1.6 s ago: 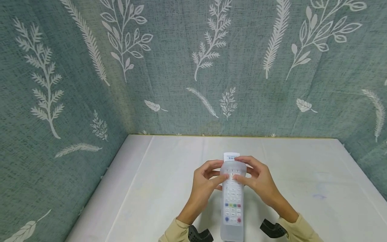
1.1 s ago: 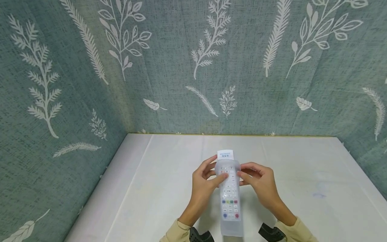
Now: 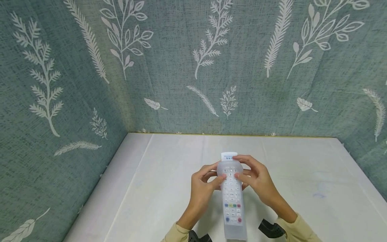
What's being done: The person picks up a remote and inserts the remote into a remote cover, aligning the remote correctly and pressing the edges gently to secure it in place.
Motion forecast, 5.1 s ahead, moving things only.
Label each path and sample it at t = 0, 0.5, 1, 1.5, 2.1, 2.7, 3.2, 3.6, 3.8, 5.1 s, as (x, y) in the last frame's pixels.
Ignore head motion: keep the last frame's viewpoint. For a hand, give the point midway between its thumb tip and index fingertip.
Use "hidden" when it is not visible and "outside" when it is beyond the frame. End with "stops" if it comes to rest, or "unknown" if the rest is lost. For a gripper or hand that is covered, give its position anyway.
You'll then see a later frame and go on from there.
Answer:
white remote control: (232, 188) (235, 193) (234, 195) (227, 192) (229, 192) (233, 195) (230, 199) (229, 196) (228, 194) (232, 191)
left hand: (218, 169) (218, 172) (219, 172) (214, 167) (216, 166) (218, 170) (218, 172) (218, 169) (216, 167) (220, 177)
right hand: (229, 165) (229, 168) (228, 172) (232, 173) (233, 171) (227, 170) (226, 173) (228, 168) (230, 166) (234, 161)

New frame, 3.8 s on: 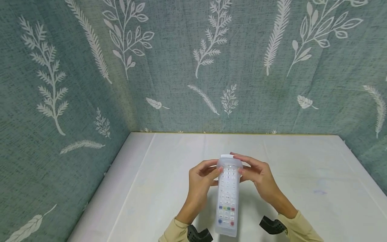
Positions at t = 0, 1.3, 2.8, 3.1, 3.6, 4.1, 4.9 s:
white remote control: (228, 190) (232, 187) (234, 184) (234, 184) (236, 188) (232, 186) (226, 189)
translucent silicone remote cover: (228, 196) (232, 192) (235, 187) (234, 187) (236, 191) (233, 189) (226, 191)
left hand: (217, 164) (220, 174) (222, 169) (220, 164) (218, 167) (218, 162) (222, 160)

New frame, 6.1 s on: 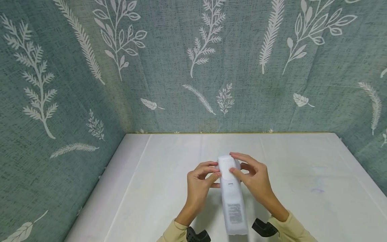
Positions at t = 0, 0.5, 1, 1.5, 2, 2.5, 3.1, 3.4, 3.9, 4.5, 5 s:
translucent silicone remote cover: (232, 195) (232, 196) (228, 196) (226, 198) (228, 195) (230, 198) (231, 198) (232, 196) (226, 190) (225, 193) (226, 190)
left hand: (215, 172) (217, 167) (219, 165) (222, 168) (212, 169) (213, 170) (218, 163) (219, 162) (217, 165) (221, 168) (220, 169)
right hand: (226, 162) (224, 165) (229, 172) (229, 173) (226, 164) (222, 168) (232, 169) (233, 168) (230, 164) (230, 169) (231, 173)

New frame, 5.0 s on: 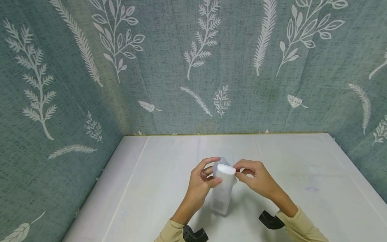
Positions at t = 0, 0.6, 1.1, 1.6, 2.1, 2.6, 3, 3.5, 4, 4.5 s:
white remote control: (223, 190) (224, 192) (221, 189) (222, 190) (225, 190) (223, 195) (228, 195) (231, 195) (230, 194) (231, 190)
translucent silicone remote cover: (223, 188) (223, 191) (221, 188) (222, 189) (225, 189) (223, 195) (228, 195) (231, 195) (230, 194) (231, 190)

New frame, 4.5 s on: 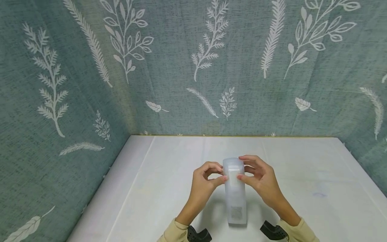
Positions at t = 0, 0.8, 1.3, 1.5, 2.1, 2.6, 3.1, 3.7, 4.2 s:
white remote control: (236, 192) (235, 179) (230, 180) (228, 186) (228, 190) (230, 190) (229, 186) stops
translucent silicone remote cover: (236, 192) (235, 179) (230, 180) (228, 186) (228, 191) (231, 191) (229, 187) stops
left hand: (220, 173) (221, 177) (222, 176) (220, 176) (216, 166) (214, 158) (212, 153) (218, 150) (217, 152)
right hand: (234, 166) (233, 170) (229, 178) (227, 184) (231, 205) (231, 206) (229, 209) stops

